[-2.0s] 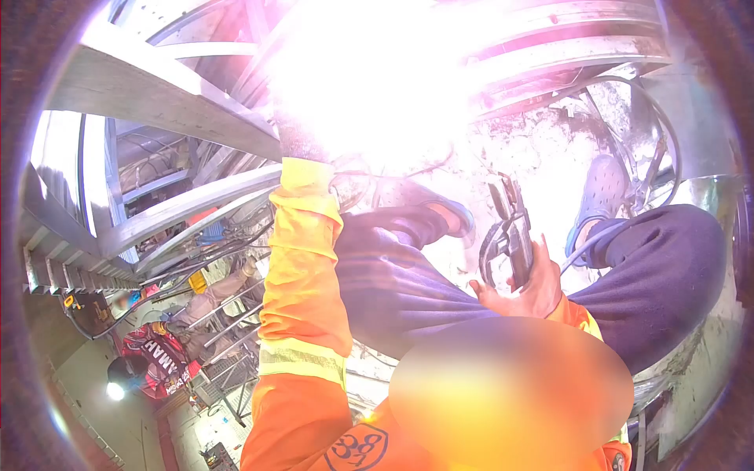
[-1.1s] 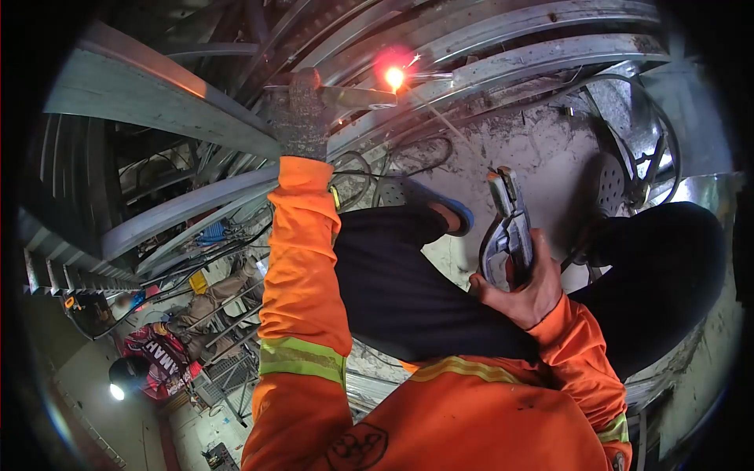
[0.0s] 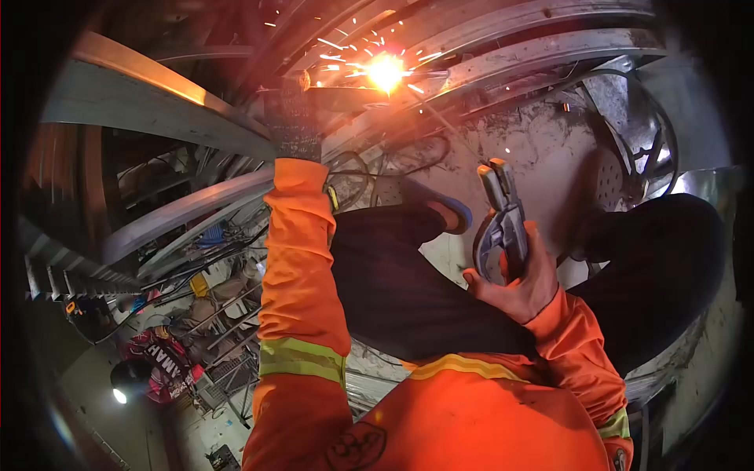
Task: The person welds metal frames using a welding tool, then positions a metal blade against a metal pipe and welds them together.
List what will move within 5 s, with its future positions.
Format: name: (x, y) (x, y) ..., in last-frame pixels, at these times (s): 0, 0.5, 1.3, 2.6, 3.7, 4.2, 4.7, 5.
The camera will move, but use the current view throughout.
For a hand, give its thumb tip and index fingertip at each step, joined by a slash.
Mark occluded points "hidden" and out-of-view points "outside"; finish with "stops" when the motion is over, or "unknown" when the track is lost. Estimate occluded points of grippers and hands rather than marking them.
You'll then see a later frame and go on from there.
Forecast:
welding electrode holder: (502, 218) (498, 215) (504, 212) (643, 252) (598, 228) (579, 187) (568, 181) (566, 179)
metal blade with pipe handle: (351, 97) (348, 98) (348, 99) (385, 126) hidden hidden hidden hidden
left hand: (302, 95)/(297, 79) (293, 78)/(293, 76) (300, 93)/(287, 84) (298, 111)/(325, 85) unknown
right hand: (472, 280)/(508, 233) (470, 273)/(505, 233) (471, 270)/(505, 227) (584, 269)/(611, 244) (544, 254)/(599, 210) (534, 218)/(582, 190) (524, 217)/(570, 184) (524, 213)/(572, 184)

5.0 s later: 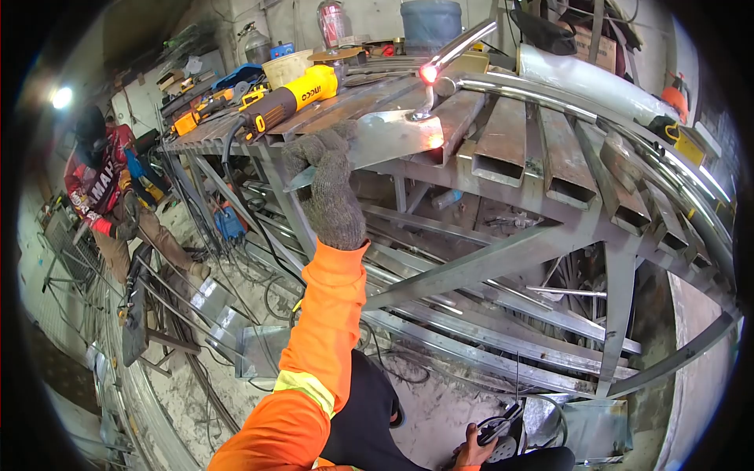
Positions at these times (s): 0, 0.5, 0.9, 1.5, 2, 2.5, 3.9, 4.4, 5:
metal blade with pipe handle: (394, 138) (391, 139) (378, 139) (390, 135) (399, 133) (394, 137) (378, 139) (374, 135) (391, 138)
left hand: (340, 154)/(323, 147) (353, 153)/(338, 136) (349, 146)/(339, 142) (363, 153)/(343, 136) (338, 160)/(337, 137) (343, 162)/(332, 141) (359, 149)/(344, 141) (357, 148)/(339, 142) (330, 155)/(316, 136)
right hand: (471, 427)/(495, 432) (477, 420)/(488, 424) (473, 420)/(486, 418) (480, 423)/(480, 428) (477, 421)/(489, 423) (472, 423)/(491, 422) (477, 427)/(493, 426) (459, 447)/(489, 420) (469, 430)/(484, 428)

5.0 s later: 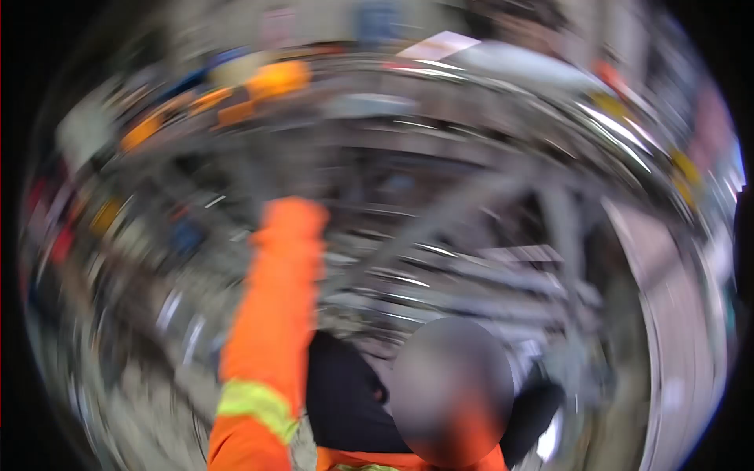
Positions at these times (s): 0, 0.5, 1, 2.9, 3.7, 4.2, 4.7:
welding electrode holder: hidden (505, 379) (538, 398) hidden hidden hidden hidden
metal blade with pipe handle: (368, 106) (358, 75) (361, 68) (390, 101) hidden hidden hidden
left hand: (323, 118)/(307, 108) (322, 102)/(315, 91) (305, 99)/(307, 72) (325, 115)/(312, 125) unknown
right hand: (457, 379)/(470, 377) (482, 383)/(493, 388) (547, 392)/(546, 392) (442, 55)/(451, 46) unknown

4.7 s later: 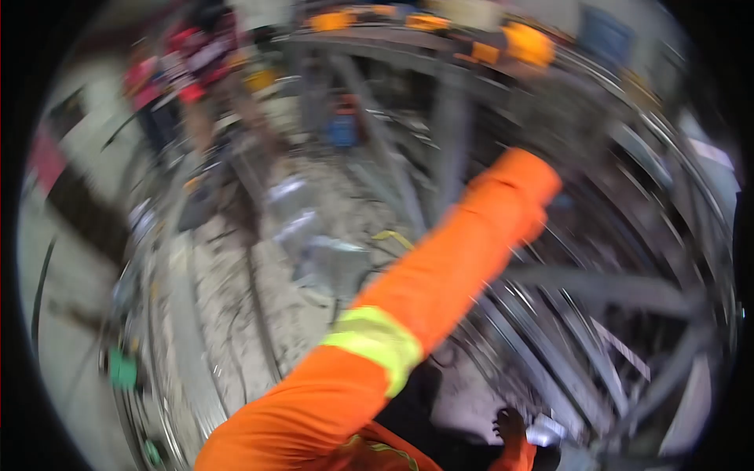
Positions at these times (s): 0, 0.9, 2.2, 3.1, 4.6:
left hand: (607, 125)/(595, 118) (589, 112)/(588, 104) (583, 117)/(582, 108) (580, 122)/(583, 108) (564, 110)/(564, 90)
right hand: (495, 416)/(499, 415) (499, 418)/(501, 418) (493, 418)/(495, 420) (494, 416)/(495, 418) (465, 373)/(468, 373)

